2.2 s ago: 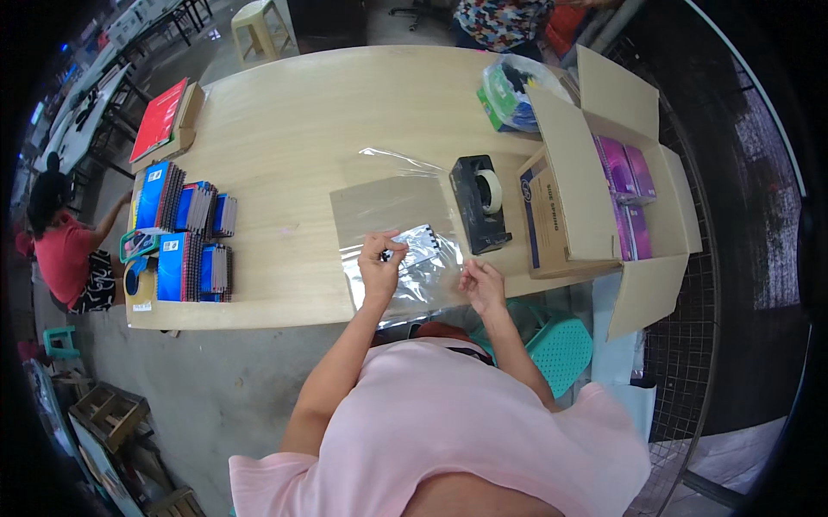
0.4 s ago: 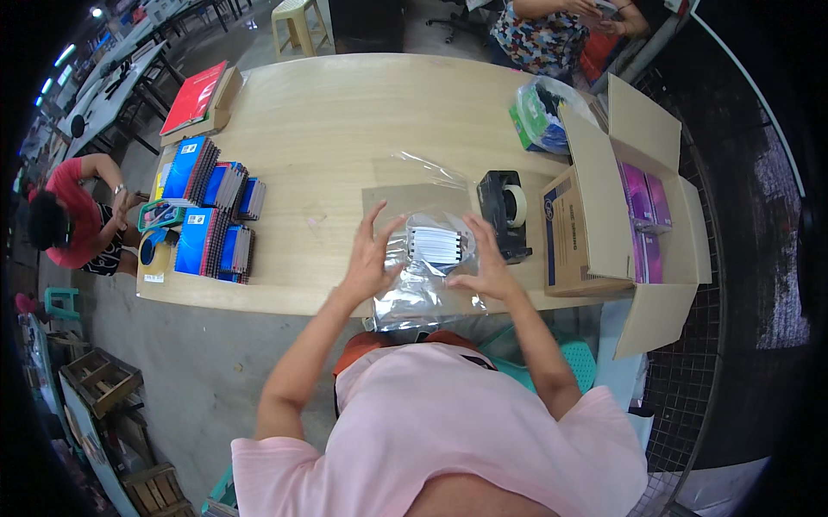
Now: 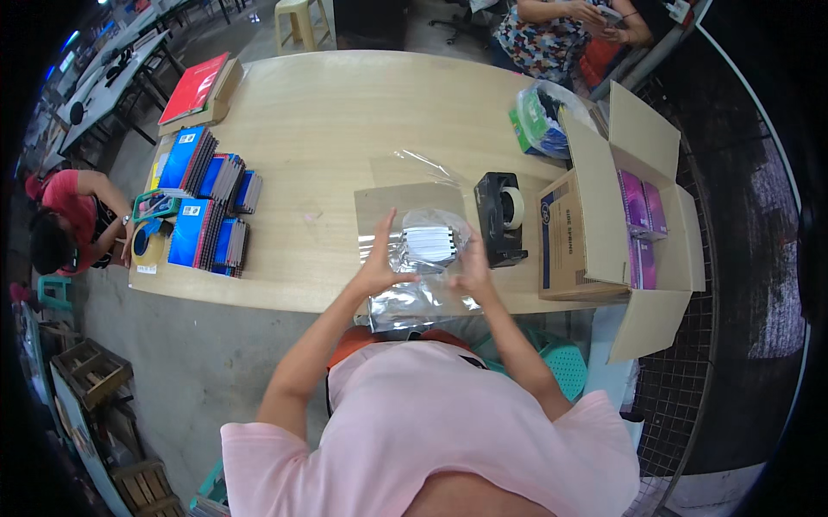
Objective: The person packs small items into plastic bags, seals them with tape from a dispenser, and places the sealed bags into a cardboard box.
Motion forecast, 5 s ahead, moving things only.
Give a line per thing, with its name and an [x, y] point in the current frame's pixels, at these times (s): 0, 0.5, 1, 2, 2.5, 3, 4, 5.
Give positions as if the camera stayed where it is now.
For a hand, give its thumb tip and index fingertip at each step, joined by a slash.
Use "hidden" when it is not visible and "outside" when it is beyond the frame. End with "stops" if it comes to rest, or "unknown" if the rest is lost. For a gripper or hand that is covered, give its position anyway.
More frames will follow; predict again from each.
left hand: [421, 271]/[403, 218] [424, 263]/[387, 235] [412, 285]/[426, 248] [398, 290]/[430, 266] [419, 273]/[416, 241] [423, 268]/[419, 248] [420, 247]/[403, 218] [417, 256]/[418, 249]
right hand: [450, 273]/[464, 223] [432, 276]/[458, 214] [458, 240]/[448, 233] [420, 246]/[406, 234] [420, 245]/[435, 185] [421, 244]/[434, 185] [424, 243]/[436, 204] [503, 251]/[508, 240]

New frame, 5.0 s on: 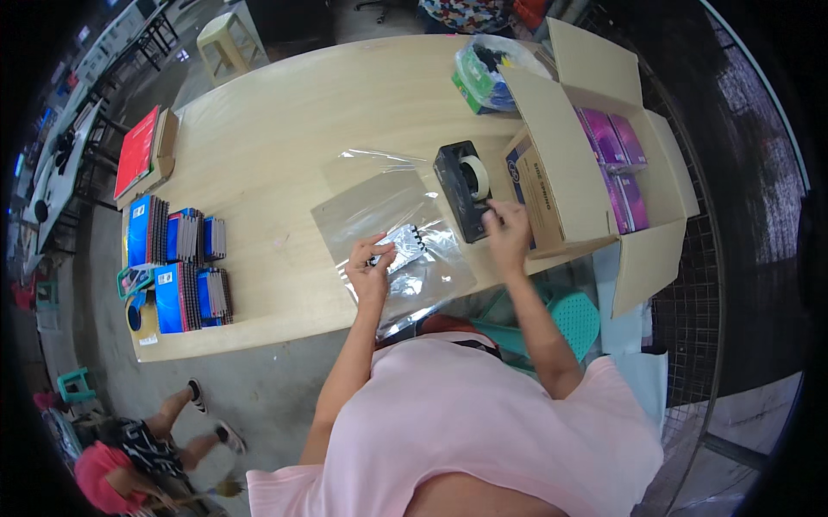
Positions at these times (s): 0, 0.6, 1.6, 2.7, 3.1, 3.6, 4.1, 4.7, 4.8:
plastic-wrapped bundle of spiral notebooks: [400, 248] [400, 249] [403, 250] [649, 212] [628, 199] [638, 200] hidden hidden hidden
left hand: [394, 253]/[393, 245] [392, 254]/[391, 248] [403, 253]/[387, 235] [356, 274]/[297, 238] [394, 262]/[356, 219] [437, 262]/[420, 223] [186, 323]/[194, 331] [185, 325]/[192, 319] [189, 332]/[191, 323]
right hand: [482, 224]/[485, 212] [491, 239]/[488, 244] [412, 256]/[418, 271] [639, 253]/[697, 199] [638, 196]/[638, 198] [647, 193]/[652, 175] [301, 330]/[280, 315] [238, 316]/[231, 290] [227, 312]/[226, 280]

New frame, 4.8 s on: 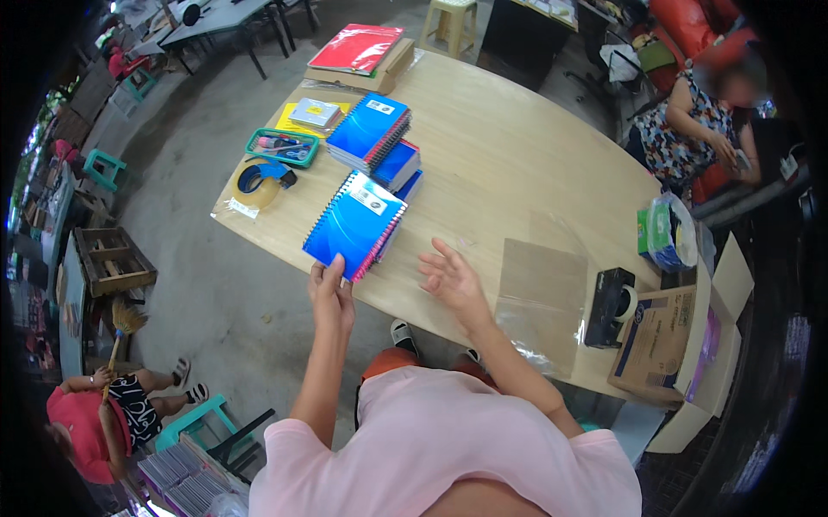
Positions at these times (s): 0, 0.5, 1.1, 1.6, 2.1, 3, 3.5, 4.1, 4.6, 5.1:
stack of blue spiral notebooks: [354, 226] [558, 311] [550, 310] [561, 315] [540, 305] [542, 304] [542, 304] [546, 304] [540, 303] [533, 306]
clear plastic wrapping sheet: [540, 305] [540, 305] [540, 305] [540, 305] [540, 305] [531, 316] [534, 316] [532, 314] [529, 311] [520, 313]
left hand: [341, 258]/[337, 247] [549, 335]/[540, 280] [545, 322]/[538, 291] [505, 327]/[497, 273] [496, 326]/[497, 265] [497, 352]/[499, 348] [514, 341]/[525, 327] [544, 347]/[562, 327] [541, 348]/[559, 318] [535, 358]/[553, 326]
right hand: [427, 279]/[428, 246] [546, 332]/[565, 295] [540, 314]/[554, 292] [556, 309]/[560, 285] [525, 303]/[527, 278] [545, 351]/[547, 345] [545, 350]/[550, 344] [567, 305]/[568, 303] [550, 265]/[551, 270] [533, 265]/[535, 273]

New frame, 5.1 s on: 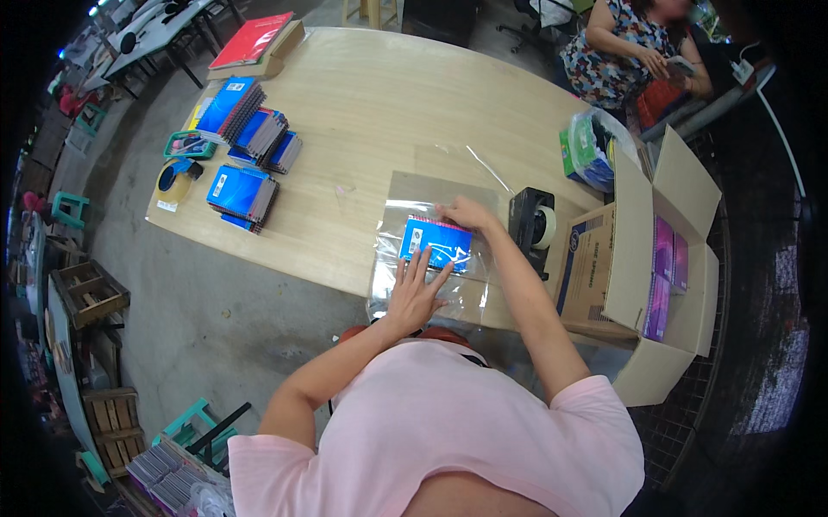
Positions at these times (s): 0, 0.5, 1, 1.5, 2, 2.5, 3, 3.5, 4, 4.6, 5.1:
left hand: [446, 302]/[455, 263] [447, 300]/[457, 264] [448, 290]/[453, 254] [446, 286]/[457, 250] [429, 279]/[449, 255] [429, 272]/[449, 254] [432, 270]/[441, 248] [439, 269]/[447, 239] [417, 277]/[432, 251] [408, 247]/[428, 240] [412, 248]/[428, 239]
right hand: [438, 202]/[446, 213] [467, 194]/[466, 192] [458, 205]/[459, 199] [457, 219]/[452, 214] [451, 242]/[449, 235] [449, 241]/[447, 234] [447, 244]/[445, 238] [447, 245]/[445, 240] [434, 256]/[441, 240] [440, 276]/[444, 257] [549, 269]/[547, 273]

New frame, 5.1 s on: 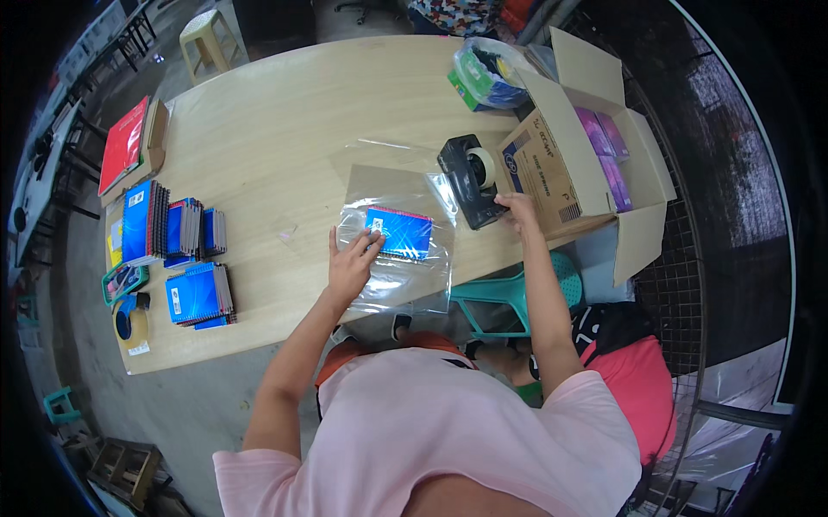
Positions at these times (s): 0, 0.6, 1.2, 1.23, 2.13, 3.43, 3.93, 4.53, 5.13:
left hand: [373, 253]/[382, 237] [369, 255]/[380, 239] [374, 256]/[383, 237] [376, 257]/[384, 237] [399, 269]/[351, 233] [358, 258]/[386, 233] [353, 266]/[395, 238] [353, 266]/[400, 237] [360, 256]/[400, 237]
right hand: [496, 198]/[497, 202] [424, 217]/[422, 219] [396, 245]/[417, 237] [399, 246]/[421, 237] [385, 263]/[397, 207] [431, 222]/[418, 217] [410, 224]/[405, 218] [393, 229]/[376, 171] [415, 182]/[420, 160]

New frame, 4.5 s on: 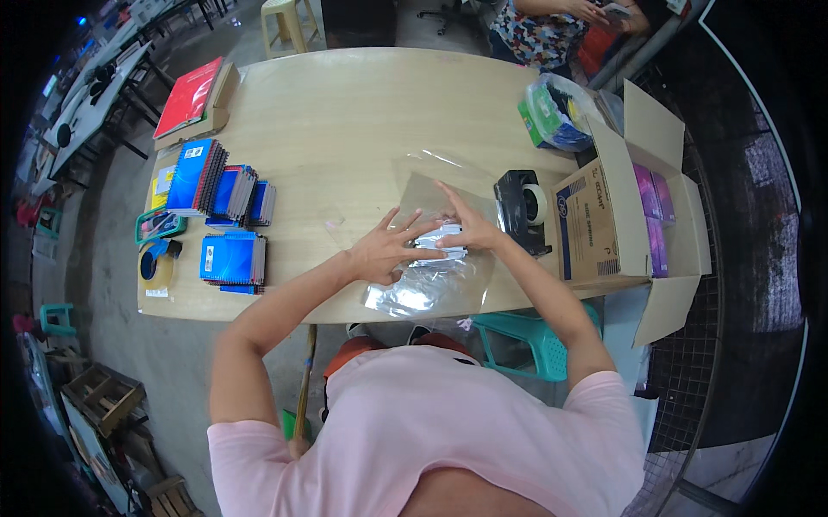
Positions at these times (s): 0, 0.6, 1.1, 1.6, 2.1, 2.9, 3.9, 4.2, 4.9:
left hand: [392, 271]/[445, 254] [401, 262]/[444, 254] [395, 263]/[439, 252] [396, 260]/[437, 251] [423, 268]/[443, 250] [440, 218]/[429, 183] [438, 250]/[426, 227] [437, 245]/[427, 213] [431, 248]/[429, 241]
right hand: [439, 245]/[435, 185] [469, 205]/[479, 185] [540, 239]/[541, 245] [480, 244]/[494, 208] [435, 233]/[453, 168] [466, 258]/[471, 238] [451, 245]/[457, 233] [447, 240]/[450, 210] [506, 236]/[510, 222]

